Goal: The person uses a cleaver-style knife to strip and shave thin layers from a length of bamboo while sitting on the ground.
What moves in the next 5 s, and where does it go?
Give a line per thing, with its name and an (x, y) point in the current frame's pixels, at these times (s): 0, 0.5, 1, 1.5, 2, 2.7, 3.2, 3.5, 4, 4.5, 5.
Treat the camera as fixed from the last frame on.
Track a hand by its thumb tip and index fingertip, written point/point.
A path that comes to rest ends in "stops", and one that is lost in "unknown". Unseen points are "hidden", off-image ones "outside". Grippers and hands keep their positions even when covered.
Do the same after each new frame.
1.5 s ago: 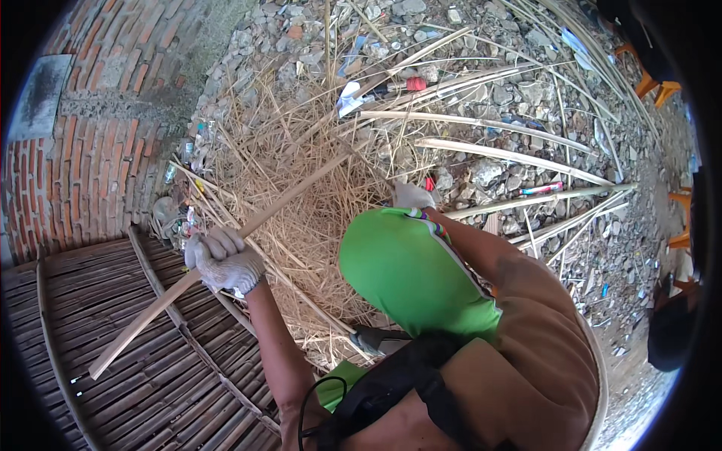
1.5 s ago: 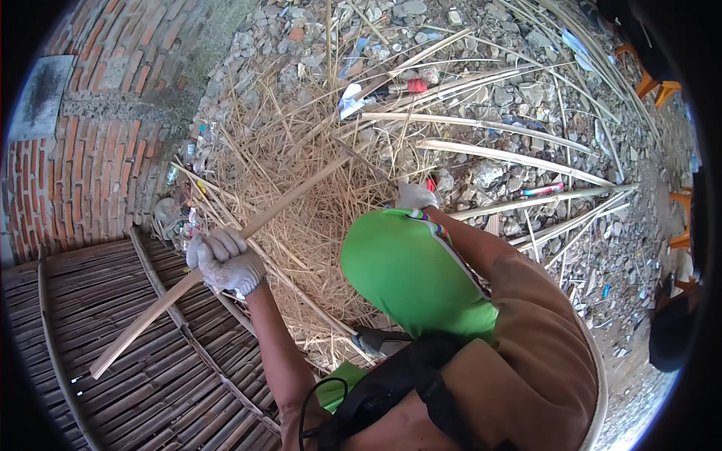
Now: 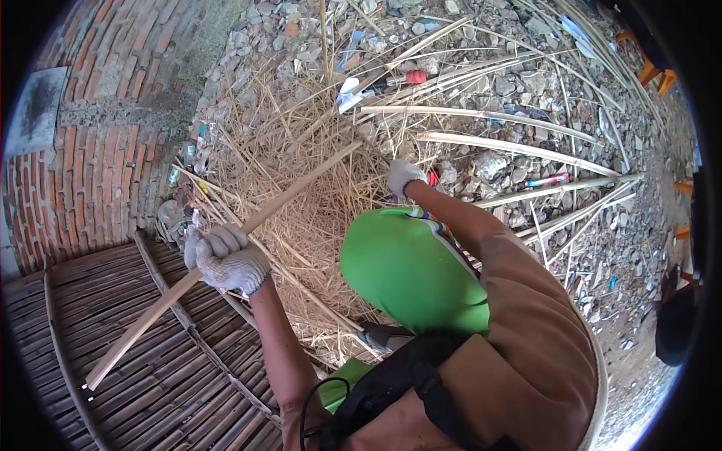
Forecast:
long flat bamboo strip: (259, 218) (255, 220) (255, 215) (264, 216) (264, 222) (263, 225) (271, 237) (270, 242) (275, 235) (266, 249) (267, 248)
cleaver-style knife: (381, 156) (374, 163) (380, 158) (388, 160) (361, 168) (381, 169) (379, 156) (379, 162) (390, 151) (373, 167) (378, 163)
left hand: (201, 239)/(202, 242) (196, 243)/(199, 250) (192, 235)/(199, 253) (216, 242)/(219, 233) (219, 256)/(220, 244) (222, 260)/(223, 248) (235, 254)/(235, 247) (230, 262)/(229, 252) (229, 254)/(230, 248) (231, 268)/(227, 265) (233, 263)/(230, 262)
right hand: (391, 179)/(394, 178) (389, 189)/(392, 186) (394, 188)/(398, 188) (403, 188)/(408, 189) (388, 194)/(390, 189) (394, 192)/(396, 191) (397, 184)/(400, 180) (393, 188)/(398, 182) (404, 181)/(409, 179) (391, 188)/(393, 183) (396, 185)/(399, 180)

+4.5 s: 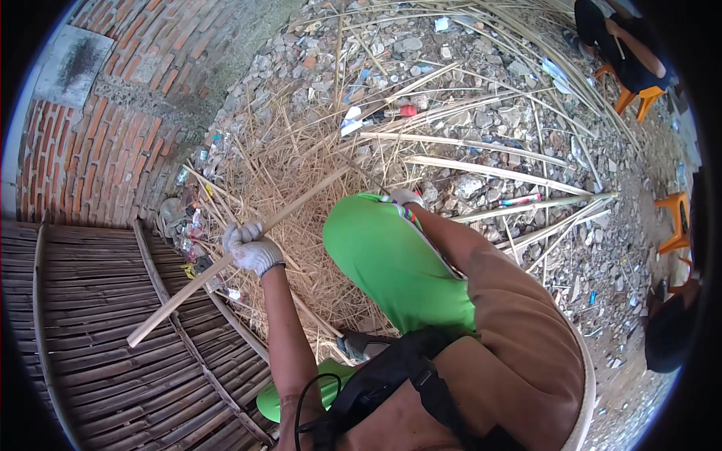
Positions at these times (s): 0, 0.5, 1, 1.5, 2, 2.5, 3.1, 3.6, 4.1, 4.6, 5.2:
long flat bamboo strip: (272, 221) (274, 219) (273, 215) (284, 196) (263, 218) (280, 201) (292, 184) (261, 207) (269, 206) (271, 202) (284, 183)
cleaver-style knife: (372, 183) (377, 180) (373, 182) (394, 170) (361, 187) (388, 171) (401, 167) (364, 186) (369, 175) (379, 166) (396, 165)
left hand: (237, 231)/(234, 228) (241, 225)/(239, 223) (238, 223)/(234, 215) (244, 200)/(242, 194) (227, 226)/(225, 220) (237, 205)/(237, 200) (254, 187)/(253, 185) (226, 211)/(222, 207) (228, 212)/(230, 214) (229, 208)/(230, 206) (244, 184)/(245, 181)
right hand: (385, 202)/(388, 200) (391, 201)/(393, 198) (391, 206)/(396, 203) (406, 193)/(409, 194) (382, 205)/(384, 203) (398, 196)/(401, 195) (410, 194)/(412, 193) (383, 206)/(384, 204) (380, 198)/(383, 197) (390, 184)/(393, 183) (405, 191)/(408, 189)

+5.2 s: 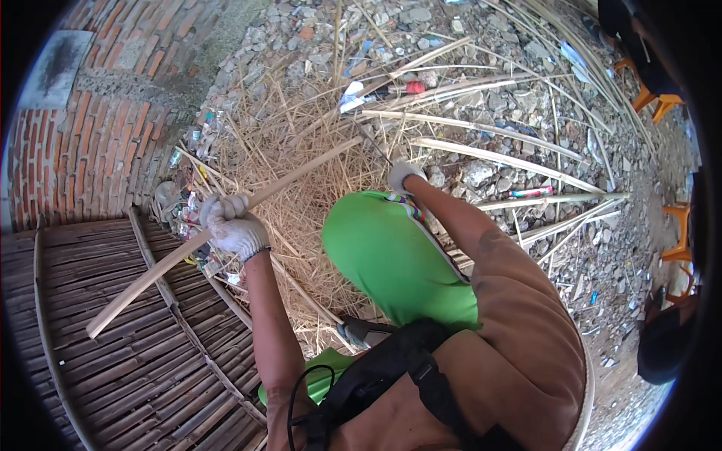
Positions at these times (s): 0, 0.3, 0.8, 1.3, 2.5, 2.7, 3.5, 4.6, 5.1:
long flat bamboo strip: (258, 197) (243, 250) (210, 290) (247, 309) (253, 304) (255, 295) (260, 303) stops
cleaver-style knife: (380, 152) (363, 115) (278, 60) (337, 44) (360, 40) (371, 32) (369, 36) (366, 46) (371, 43)
left hand: (217, 205)/(217, 201) (188, 303)/(197, 313) (180, 366)/(179, 353) (216, 387)/(208, 373) (218, 407)/(211, 393) (218, 393)/(215, 379) (230, 395)/(216, 380) stops
right hand: (392, 179)/(395, 177) (369, 144)/(387, 152) (269, 93)/(286, 94) (340, 72)/(354, 76) (352, 59)/(367, 68) (367, 52)/(379, 64) (366, 56)/(374, 64) (354, 70)/(372, 76) (359, 67)/(375, 72)

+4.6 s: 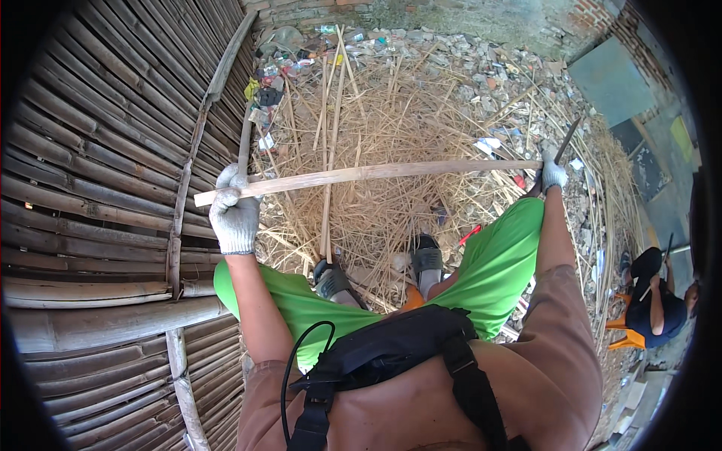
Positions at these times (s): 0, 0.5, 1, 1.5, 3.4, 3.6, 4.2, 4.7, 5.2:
long flat bamboo strip: (363, 173) (365, 172) (364, 173) (376, 170) (297, 142) (298, 134) (310, 147) (298, 148) (296, 156)
left hand: (232, 197)/(231, 168) (232, 197)/(234, 167) (235, 199)/(235, 166) (259, 187)/(262, 156) (272, 167)/(273, 154) (271, 170)/(268, 158) (276, 169)/(275, 161) (244, 172)/(228, 159) (228, 200)/(232, 161)

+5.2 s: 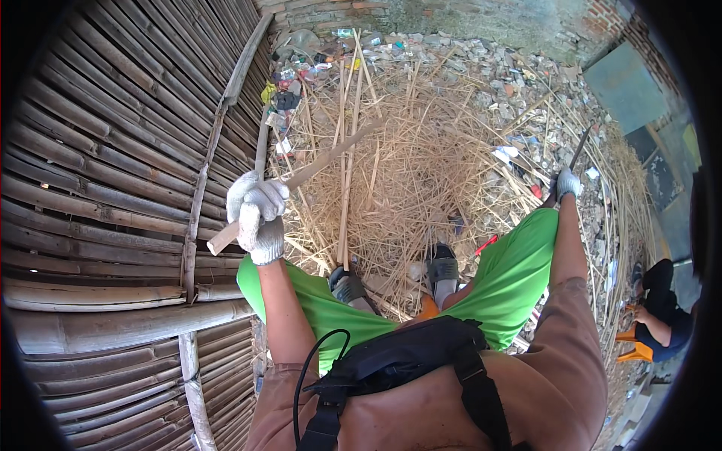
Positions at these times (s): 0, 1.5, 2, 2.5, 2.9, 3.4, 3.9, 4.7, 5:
long flat bamboo strip: (316, 167) (306, 170) (309, 175) (292, 184) (287, 180) (289, 178) (284, 181) (225, 152) (297, 169)
left hand: (246, 212)/(249, 171) (254, 197)/(260, 176) (256, 194)/(262, 181) (241, 204)/(244, 193) (230, 196)/(236, 193) (232, 193)/(240, 197) (230, 195)/(236, 190) (82, 215)/(79, 189) (98, 104)/(114, 76)

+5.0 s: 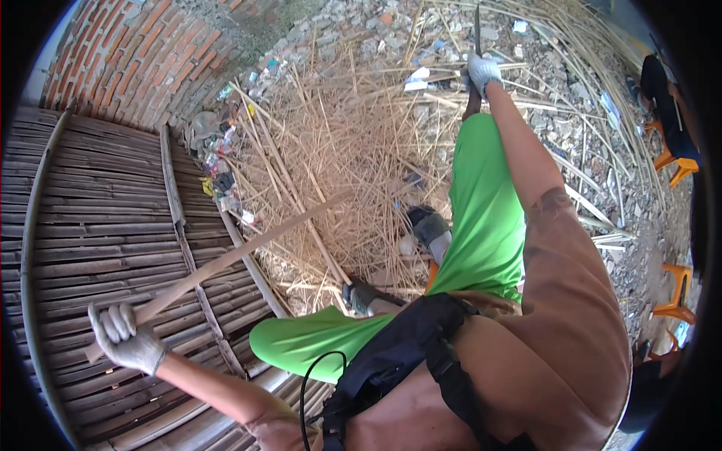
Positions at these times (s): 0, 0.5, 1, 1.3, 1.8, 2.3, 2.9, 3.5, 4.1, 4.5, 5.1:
long flat bamboo strip: (226, 260) (224, 230) (215, 205) (206, 235) (225, 270) (252, 295) (254, 289) (260, 288) (257, 277) (255, 275) (250, 274)
cleaver-style knife: (477, 47) (491, 50) (485, 48) (458, 27) (296, 232) (351, 216) (370, 211) (374, 213) (363, 216) (370, 212) (374, 214)
left hand: (97, 319)/(92, 303) (47, 278)/(47, 267) (56, 206)/(66, 209) (69, 257)/(78, 262) (97, 330)/(112, 338) (143, 379)/(151, 378) (137, 369)/(153, 381) (139, 373)/(141, 368) (125, 360)/(127, 359) (120, 360)/(118, 355) (113, 353)/(111, 348)
right hand: (474, 52)/(467, 66) (484, 56)/(478, 63) (479, 55)/(475, 67) (453, 41)/(456, 45) (319, 241)/(322, 238) (364, 232)/(369, 237) (382, 227)/(384, 223) (386, 233)/(389, 226) (381, 233)/(382, 230) (384, 232)/(385, 230) (388, 238)/(390, 232)

